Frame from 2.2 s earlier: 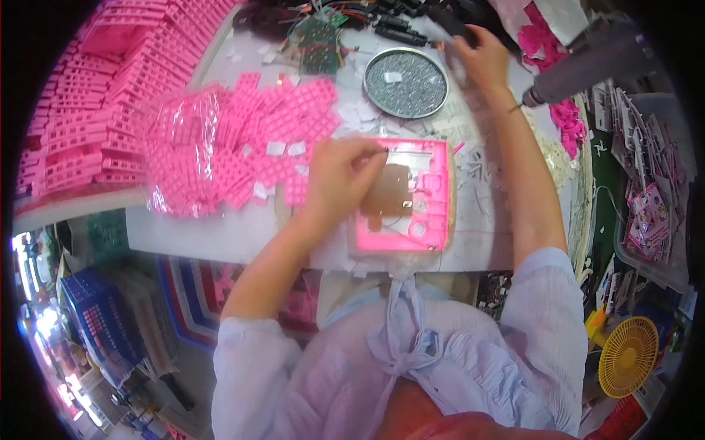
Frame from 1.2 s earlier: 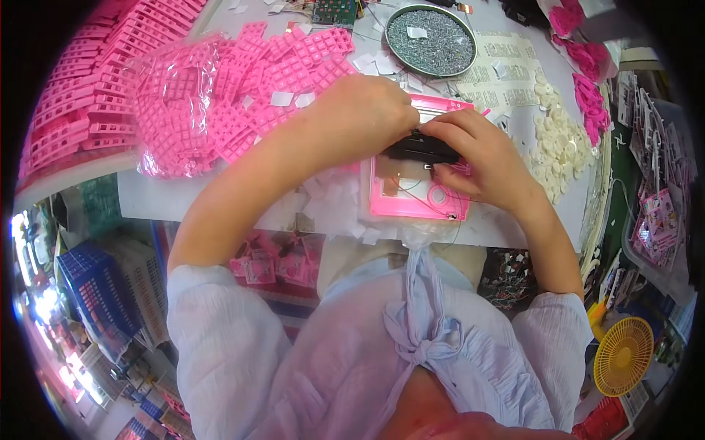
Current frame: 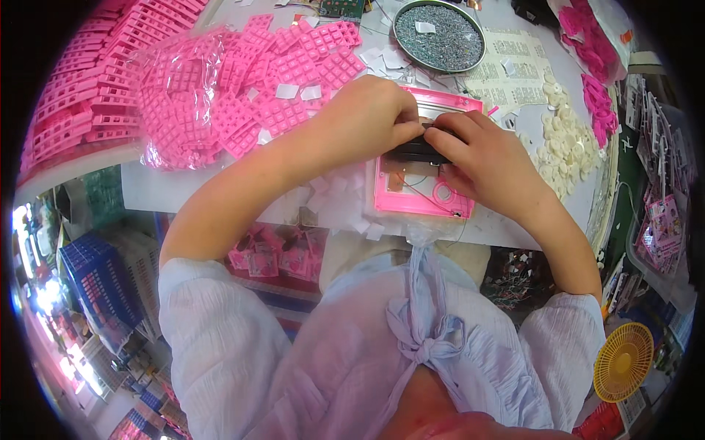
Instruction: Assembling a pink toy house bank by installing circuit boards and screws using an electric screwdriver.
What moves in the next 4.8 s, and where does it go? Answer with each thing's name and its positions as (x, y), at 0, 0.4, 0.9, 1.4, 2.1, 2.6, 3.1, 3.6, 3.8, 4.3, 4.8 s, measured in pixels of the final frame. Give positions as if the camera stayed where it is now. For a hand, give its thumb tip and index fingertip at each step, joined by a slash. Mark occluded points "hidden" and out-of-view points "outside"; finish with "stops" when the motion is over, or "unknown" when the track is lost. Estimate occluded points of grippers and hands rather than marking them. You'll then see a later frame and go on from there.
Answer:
black plastic roller mechanism: (419, 148) (417, 151) (413, 155) (441, 147) (441, 147) (453, 147) (430, 146) (434, 148) (439, 149) (433, 152) (439, 137)
gray electric screwdriver: (649, 83) (649, 83) (649, 83) (649, 83) (632, 165) (626, 207) (590, 181) (574, 209) (559, 239) (578, 184) (624, 45)
left hand: (412, 129)/(408, 120) (415, 130)/(411, 122) (413, 133)/(410, 124) (444, 37)/(434, 32) (456, 124)/(461, 112) (448, 160)/(446, 139) (417, 167)/(416, 130) (421, 176)/(417, 135) (422, 180)/(419, 142) (420, 179)/(420, 146) (415, 156)/(410, 118)

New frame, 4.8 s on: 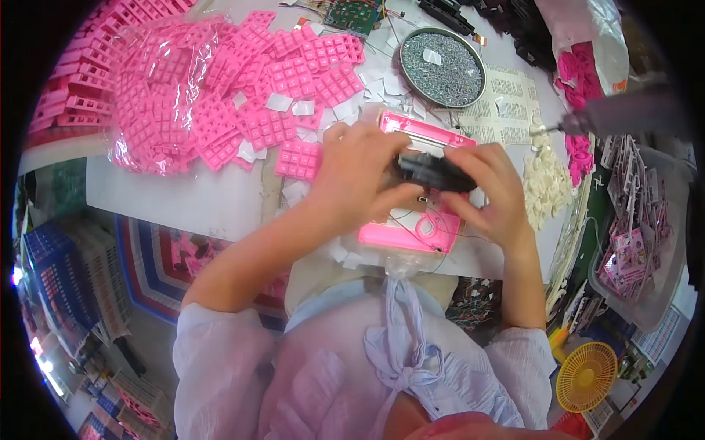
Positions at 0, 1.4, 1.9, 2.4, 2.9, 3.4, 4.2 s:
black plastic roller mechanism: (432, 173) (443, 142) (443, 142) (443, 142) (442, 141) (427, 132) hidden
gray electric screwdriver: (630, 112) (630, 112) (596, 112) (634, 220) (593, 134) (628, 72) (628, 72)
left hand: (402, 187)/(403, 148) (446, 75)/(441, 72) (445, 103)/(438, 99) (444, 176)/(447, 171) (431, 155)/(432, 134) (406, 148)/(416, 121) (447, 209)/(443, 192)
right hand: (446, 194)/(445, 149) (478, 143)/(478, 110) (565, 95)/(549, 55) (589, 222)/(598, 169) (506, 104)/(513, 99) (549, 70)/(534, 31) (490, 181)/(484, 150)

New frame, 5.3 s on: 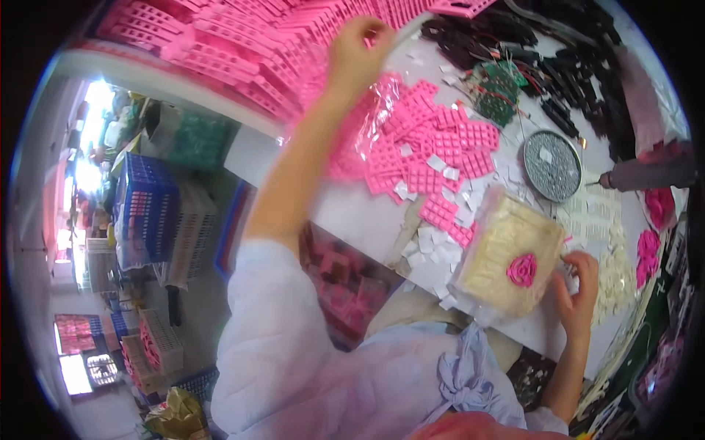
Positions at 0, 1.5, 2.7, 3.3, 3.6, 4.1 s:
pink plastic panel with keypad holes: hidden (509, 230) (546, 260) (533, 243) (551, 247) (533, 244)
Hello Kitty printed faceplate: hidden hidden (571, 313) (524, 235) (518, 232) (516, 247)
left hand: (391, 32)/(384, 30) (483, 227)/(486, 183) (527, 199)/(547, 224) (502, 242)/(490, 169) (502, 264)/(483, 172) (497, 266)/(487, 184)
right hand: (559, 279)/(567, 264) (572, 298)/(574, 273) (576, 308)/(569, 277) (544, 266)/(529, 239) (550, 275)/(545, 239) (529, 283)/(548, 232)

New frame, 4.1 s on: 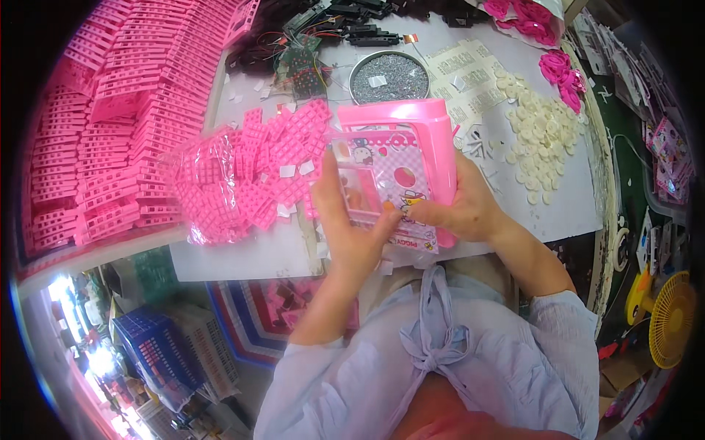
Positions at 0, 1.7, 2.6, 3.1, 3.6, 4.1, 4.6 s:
pink plastic panel with keypad holes: (399, 170) (365, 158) (382, 160) (389, 143) (408, 187) stops
Hello Kitty printed faceplate: (383, 187) (365, 169) (376, 172) (388, 164) hidden hidden hidden
left hand: (393, 211)/(324, 156) (293, 159)/(319, 146) (321, 179)/(347, 185) (326, 175)/(332, 151) (373, 238)/(388, 210) (414, 240)/(420, 206) (438, 203)/(445, 200)
right hand: (404, 214)/(400, 150) (431, 223)/(415, 173) (425, 223)/(411, 188) (448, 168)/(427, 140) (451, 183)/(432, 150) (515, 116)/(510, 106) (463, 178)/(455, 151)

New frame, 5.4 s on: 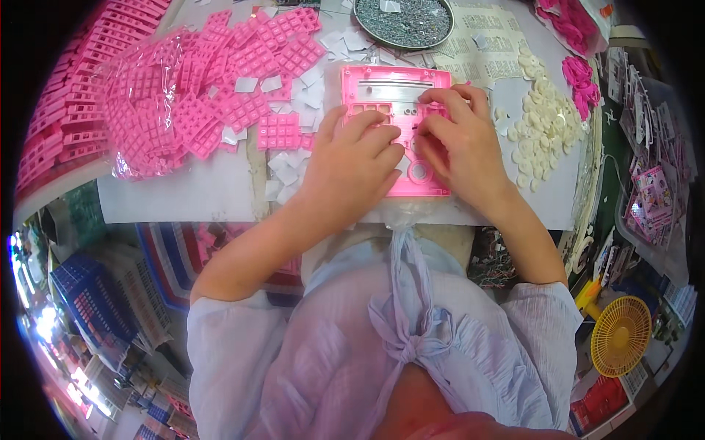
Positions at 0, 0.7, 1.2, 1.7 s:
gray electric screwdriver: (617, 50) (617, 50) outside (610, 169)
small white plastic disc: (445, 137) (418, 144) (418, 144) hidden
left hand: (392, 174)/(397, 151) (405, 26)/(398, 21) (410, 9)/(397, 9) (426, 161)/(425, 156)
right hand: (428, 138)/(429, 128) (463, 123)/(477, 105) unknown

